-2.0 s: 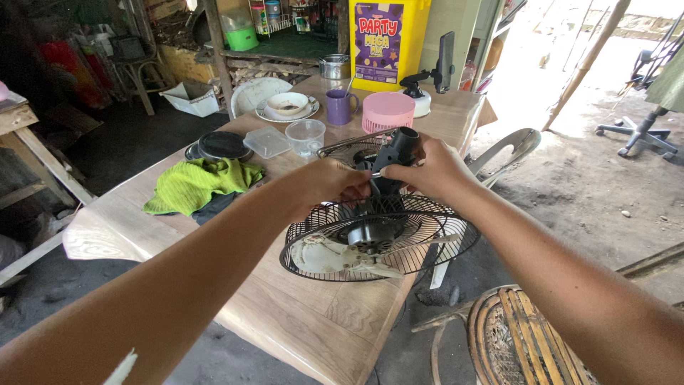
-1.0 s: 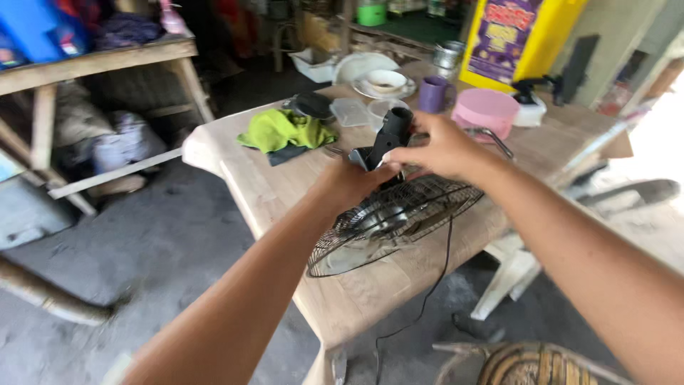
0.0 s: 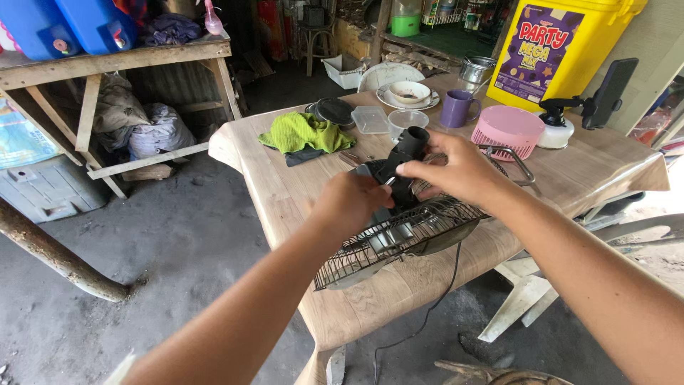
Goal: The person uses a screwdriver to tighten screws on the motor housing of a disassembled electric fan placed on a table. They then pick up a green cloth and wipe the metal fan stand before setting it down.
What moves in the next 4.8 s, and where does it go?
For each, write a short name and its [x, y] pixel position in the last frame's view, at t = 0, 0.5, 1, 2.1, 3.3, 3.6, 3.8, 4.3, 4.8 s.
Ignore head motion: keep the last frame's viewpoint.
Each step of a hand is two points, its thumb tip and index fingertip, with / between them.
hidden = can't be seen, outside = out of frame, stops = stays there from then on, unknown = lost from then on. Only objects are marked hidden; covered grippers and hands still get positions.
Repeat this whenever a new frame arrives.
left hand: [390, 190]/[387, 205] [379, 191]/[367, 194] [379, 191]/[370, 199] [385, 181]/[391, 206] [388, 180]/[391, 197] [394, 187]/[381, 181] [392, 171]/[397, 198] [388, 190]/[376, 186] [391, 185]/[380, 178]

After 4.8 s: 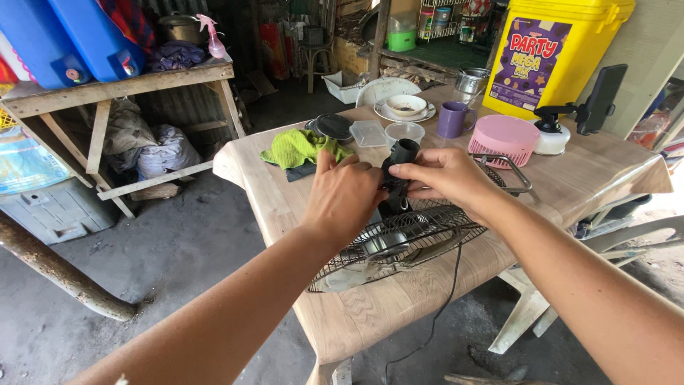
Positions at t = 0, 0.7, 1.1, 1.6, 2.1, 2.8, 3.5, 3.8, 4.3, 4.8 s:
black-handled screwdriver: hidden hidden [344, 226] [344, 226] [329, 206] [347, 230] [359, 239] [366, 227] [362, 217] [349, 205]
small silver screw: hidden hidden hidden [404, 190] [398, 186] [383, 203] [389, 210] [394, 207] [394, 200] [390, 192]
left hand: [384, 195]/[373, 189] [386, 200]/[369, 205] [344, 175]/[351, 186] [344, 217]/[336, 219] [335, 205]/[335, 212] [338, 231]/[340, 252] [348, 234]/[364, 251] [368, 226]/[349, 236] [358, 215]/[356, 231] [358, 199]/[351, 218]
right hand: [398, 171]/[396, 172] [394, 171]/[395, 172] [398, 168]/[399, 171] [418, 168]/[425, 172] [410, 164]/[413, 169] [400, 183]/[400, 181] [411, 194]/[410, 183] [413, 189]/[415, 187] [411, 183]/[414, 183] [406, 172]/[410, 174]

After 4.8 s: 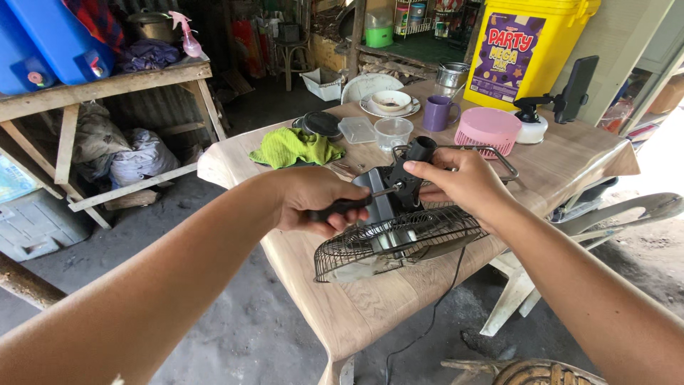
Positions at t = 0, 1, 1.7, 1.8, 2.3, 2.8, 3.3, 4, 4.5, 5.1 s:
black-handled screwdriver: [358, 202] [359, 205] [352, 200] [363, 199] [358, 196] [337, 196] [347, 198] [365, 188] [358, 195] [374, 179]
left hand: [365, 195]/[360, 215] [367, 198]/[363, 219] [376, 195]/[372, 208] [374, 199]/[370, 203] [377, 184]/[355, 219] [341, 196]/[344, 217] [342, 199]/[341, 218] [363, 184]/[352, 202] [357, 190]/[347, 213] [372, 178]/[350, 196]
right hand: [411, 166]/[413, 167] [414, 165]/[416, 168] [410, 167]/[418, 175] [410, 167]/[424, 178] [409, 163]/[417, 168] [406, 162]/[414, 165] [401, 161]/[411, 164] [405, 162]/[414, 168] [407, 162]/[413, 168] [409, 155]/[420, 164]

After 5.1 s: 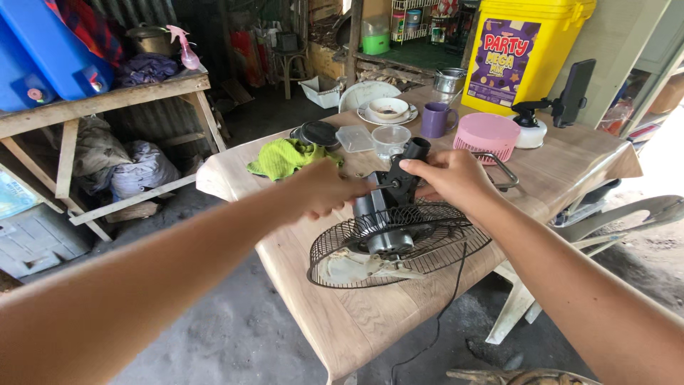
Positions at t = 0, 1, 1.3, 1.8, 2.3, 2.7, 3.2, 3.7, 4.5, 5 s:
black-handled screwdriver: [369, 189] [355, 199] [368, 194] [359, 196] [374, 194] [354, 198] [356, 195] [357, 198] [366, 207] [358, 204]
left hand: [367, 188]/[345, 206] [354, 194]/[353, 214] [365, 200]/[352, 208] [358, 192]/[356, 211] [361, 201]/[349, 199] [352, 195]/[350, 216] [355, 205]/[343, 201] [364, 194]/[359, 214] [369, 213]/[366, 231] [368, 198]/[359, 226]

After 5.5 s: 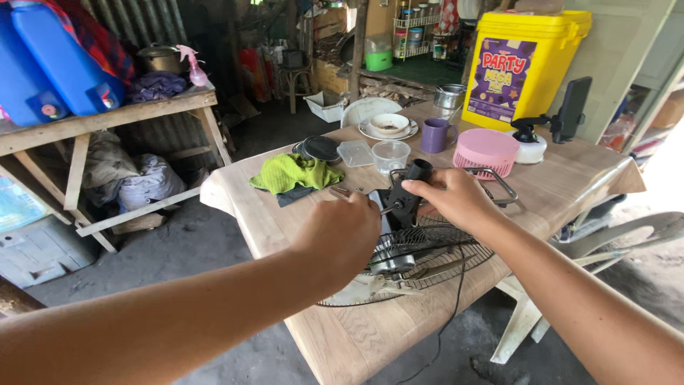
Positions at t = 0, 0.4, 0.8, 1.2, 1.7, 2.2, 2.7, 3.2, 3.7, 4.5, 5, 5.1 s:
black-handled screwdriver: [383, 213] [354, 220] [379, 211] [352, 216] [382, 213] [364, 220] [360, 210] [375, 213] [353, 218] [360, 209] [372, 206] [360, 208]
small silver screw: [397, 205] [394, 204] [395, 204] [392, 203] [402, 205] [397, 207] [399, 204] [392, 205] [390, 202] [382, 202] [393, 200] [392, 200]
left hand: [369, 234]/[350, 236] [353, 210]/[349, 234] [368, 237]/[356, 239] [360, 208]/[353, 232] [376, 226]/[353, 231] [368, 208]/[364, 227] [368, 206]/[353, 218] [376, 225]/[363, 243] [358, 210]/[354, 234] [360, 213]/[347, 234] [357, 216]/[342, 218] [351, 218]/[336, 216]
right hand: [407, 185]/[413, 193] [406, 186]/[410, 190] [405, 188]/[411, 193] [402, 185]/[407, 192] [412, 183]/[416, 192] [409, 189]/[408, 193] [411, 186]/[416, 191] [399, 187]/[400, 193] [397, 184]/[402, 188] [389, 183]/[398, 186] [400, 179]/[405, 190] [402, 178]/[406, 188]

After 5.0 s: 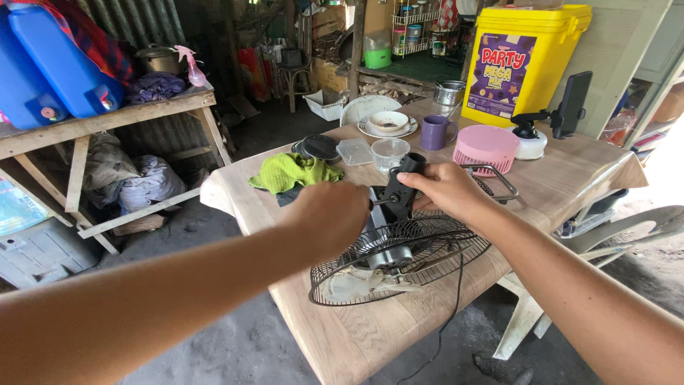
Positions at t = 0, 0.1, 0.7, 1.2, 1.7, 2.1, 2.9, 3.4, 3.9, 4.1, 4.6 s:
black-handled screwdriver: [373, 204] [361, 207] [354, 210] [357, 202] [351, 215] [362, 199] [359, 202] [348, 211] [369, 200] [356, 202] [372, 203]
left hand: [358, 215]/[342, 216] [351, 217]/[337, 215] [358, 204]/[353, 221] [354, 213]/[343, 207] [366, 205]/[360, 226] [362, 214]/[351, 196] [350, 206]/[356, 188] [355, 202]/[354, 224] [353, 212]/[352, 199] [365, 213]/[346, 209] [373, 225]/[359, 236]

